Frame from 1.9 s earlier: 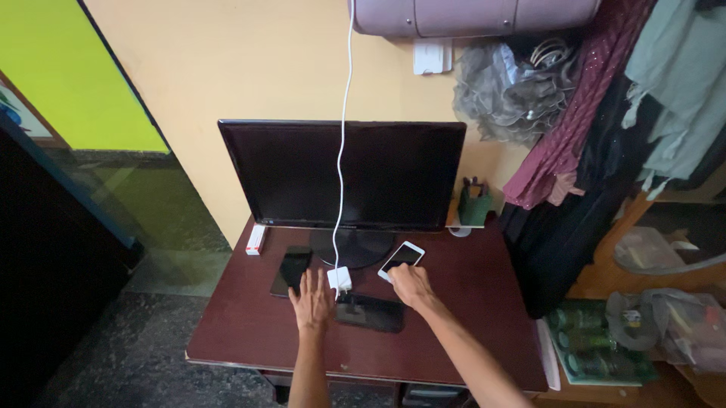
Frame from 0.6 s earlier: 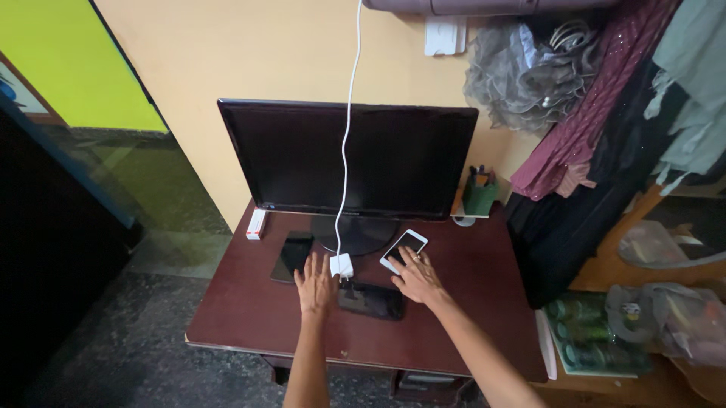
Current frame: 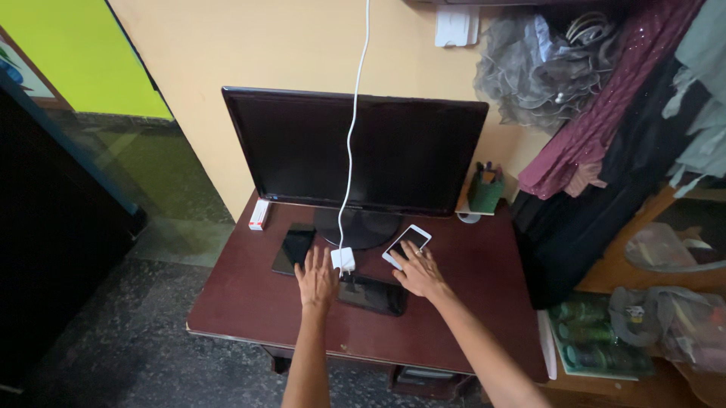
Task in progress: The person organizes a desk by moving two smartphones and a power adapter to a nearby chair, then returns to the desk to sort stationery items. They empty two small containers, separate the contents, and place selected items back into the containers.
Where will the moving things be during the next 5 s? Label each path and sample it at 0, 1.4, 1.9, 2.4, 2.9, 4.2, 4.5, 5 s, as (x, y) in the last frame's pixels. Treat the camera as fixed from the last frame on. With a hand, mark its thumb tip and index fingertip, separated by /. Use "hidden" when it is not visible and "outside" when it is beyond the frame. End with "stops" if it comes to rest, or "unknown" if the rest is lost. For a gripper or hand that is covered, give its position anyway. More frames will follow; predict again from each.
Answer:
dark blue smartphone: (294, 249) (294, 249) (294, 249) (294, 249) (294, 249) (285, 248) (265, 258) (265, 275)
left hand: (339, 270)/(325, 247) (278, 312)/(262, 297) (276, 309)/(263, 291) (283, 305)/(272, 290) (300, 292)/(277, 270) (311, 272)/(272, 257) (272, 264)/(274, 268) (269, 270)/(282, 269)
right hand: (394, 271)/(393, 251) (320, 288)/(317, 269) (311, 287)/(309, 263) (313, 280)/(321, 252) (321, 272)/(330, 253) (307, 267)/(311, 258) (289, 264)/(286, 256) (326, 252)/(315, 249)

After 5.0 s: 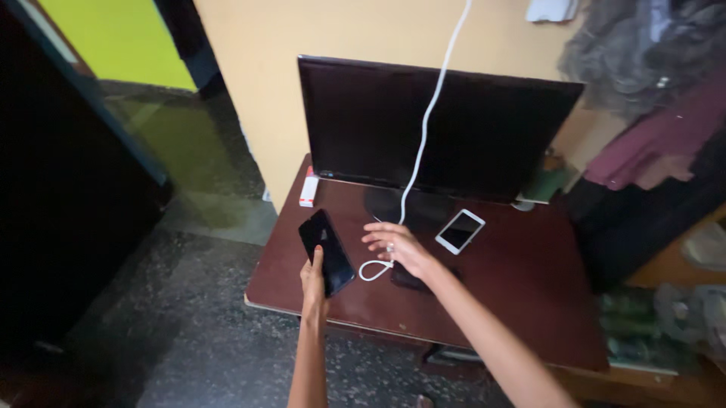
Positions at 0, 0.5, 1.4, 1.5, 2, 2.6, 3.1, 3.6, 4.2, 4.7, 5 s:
dark blue smartphone: (326, 253) (391, 251) (409, 261) (408, 264) (337, 324) outside outside outside outside outside outside
white smartphone: (461, 231) (461, 231) (477, 230) (485, 233) (421, 284) outside outside outside outside outside outside
left hand: (318, 247)/(329, 247) (366, 250)/(371, 252) (359, 270)/(368, 271) (360, 272)/(369, 272) (318, 300)/(322, 290) outside outside outside outside outside outside
right hand: (379, 233)/(367, 229) (458, 256)/(456, 245) (463, 248)/(436, 232) (470, 250)/(438, 231) (408, 284)/(386, 255) (124, 335)/(110, 394) (16, 372)/(22, 376) outside/(2, 376) (13, 387)/(35, 371) (12, 361)/(24, 344) (32, 381)/(45, 364)

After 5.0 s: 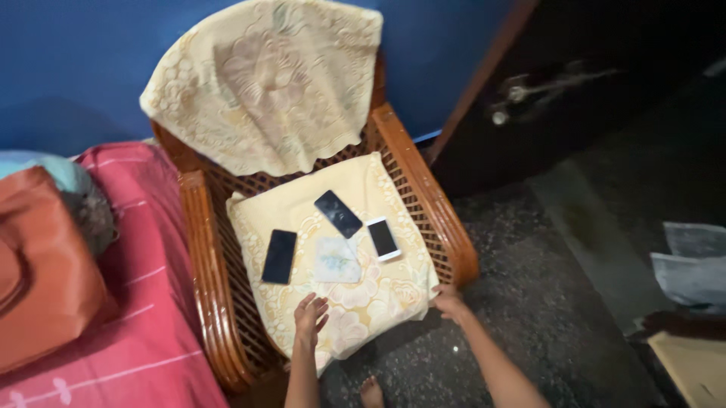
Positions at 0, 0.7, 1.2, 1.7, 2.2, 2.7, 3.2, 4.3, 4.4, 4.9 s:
left hand: (322, 298)/(315, 292) (487, 247)/(488, 254) (714, 390)/(712, 386) outside outside outside outside outside outside outside
right hand: (426, 302)/(429, 288) (552, 288)/(542, 279) outside outside outside outside outside outside outside outside

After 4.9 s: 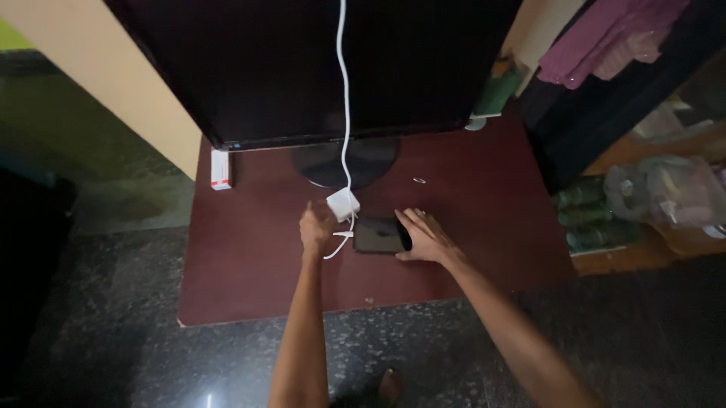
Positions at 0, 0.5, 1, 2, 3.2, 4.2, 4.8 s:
black-cased smartphone: (387, 235) (400, 230) (409, 229) (397, 227) outside outside outside
white charging cable: (341, 62) (341, 62) (341, 62) (341, 62) (484, 107) outside outside
white power adapter: (343, 204) (356, 204) (357, 207) (334, 210) (310, 209) stops
left hand: (332, 214)/(323, 205) (357, 219)/(349, 186) (357, 225)/(348, 188) (340, 225)/(319, 200) (462, 106)/(473, 32) outside outside
right hand: (399, 258)/(399, 210) (415, 255)/(416, 203) (433, 262)/(442, 200) (407, 253)/(408, 208) (638, 22)/outside outside outside

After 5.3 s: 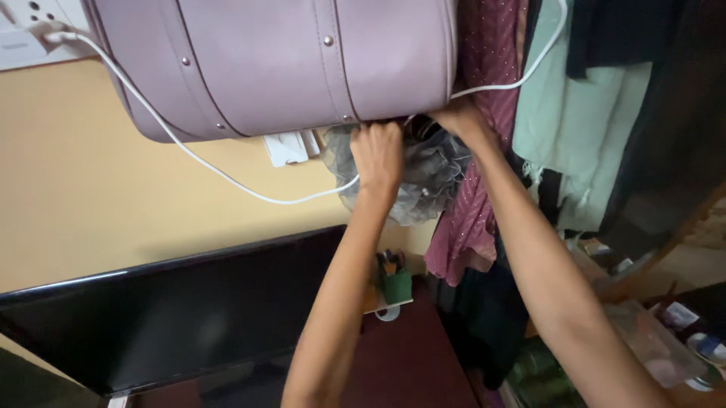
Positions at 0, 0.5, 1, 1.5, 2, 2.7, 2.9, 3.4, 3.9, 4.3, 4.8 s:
white charging cable: (363, 172) (365, 173) (366, 150) (380, 147) (359, 171) (359, 171) (359, 171) hidden hidden hidden hidden
left hand: (390, 135)/(392, 140) (396, 137)/(396, 139) (401, 136)/(403, 135) (425, 156)/(419, 151) (412, 199)/(411, 161) (145, 362)/(155, 347) outside outside outside outside outside
right hand: (420, 105)/(430, 89) (413, 135)/(424, 125) (413, 154)/(426, 114) (439, 161)/(440, 154) (430, 203)/(426, 201) (228, 381)/(239, 387) (182, 387)/(195, 399) outside outside (345, 401)/(342, 393) (359, 401)/(360, 397)

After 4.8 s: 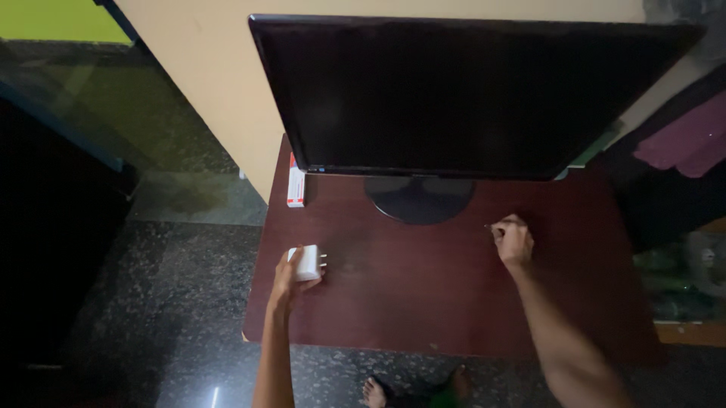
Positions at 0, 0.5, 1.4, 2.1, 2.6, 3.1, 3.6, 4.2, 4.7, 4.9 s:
white power adapter: (304, 263) (353, 256) (614, 258) (605, 249) (591, 253) (594, 255) (530, 260) (327, 365) (212, 403) (186, 386)
small metal safety pin: (489, 226) (528, 225) hidden hidden hidden hidden hidden hidden hidden hidden
left hand: (300, 248)/(305, 247) (350, 242)/(353, 242) (607, 242)/(599, 247) (591, 256)/(587, 238) (588, 239)/(571, 242) (578, 240)/(570, 236) (496, 245)/(503, 239) (320, 349)/(319, 334) (208, 392)/(217, 376) (177, 375)/(188, 362)
right hand: (496, 229)/(497, 226) (525, 235)/(524, 226) outside outside outside outside/(719, 265) (555, 262)/(533, 248) (349, 327)/(341, 333) (329, 226)/(328, 221) (316, 197)/(334, 189)

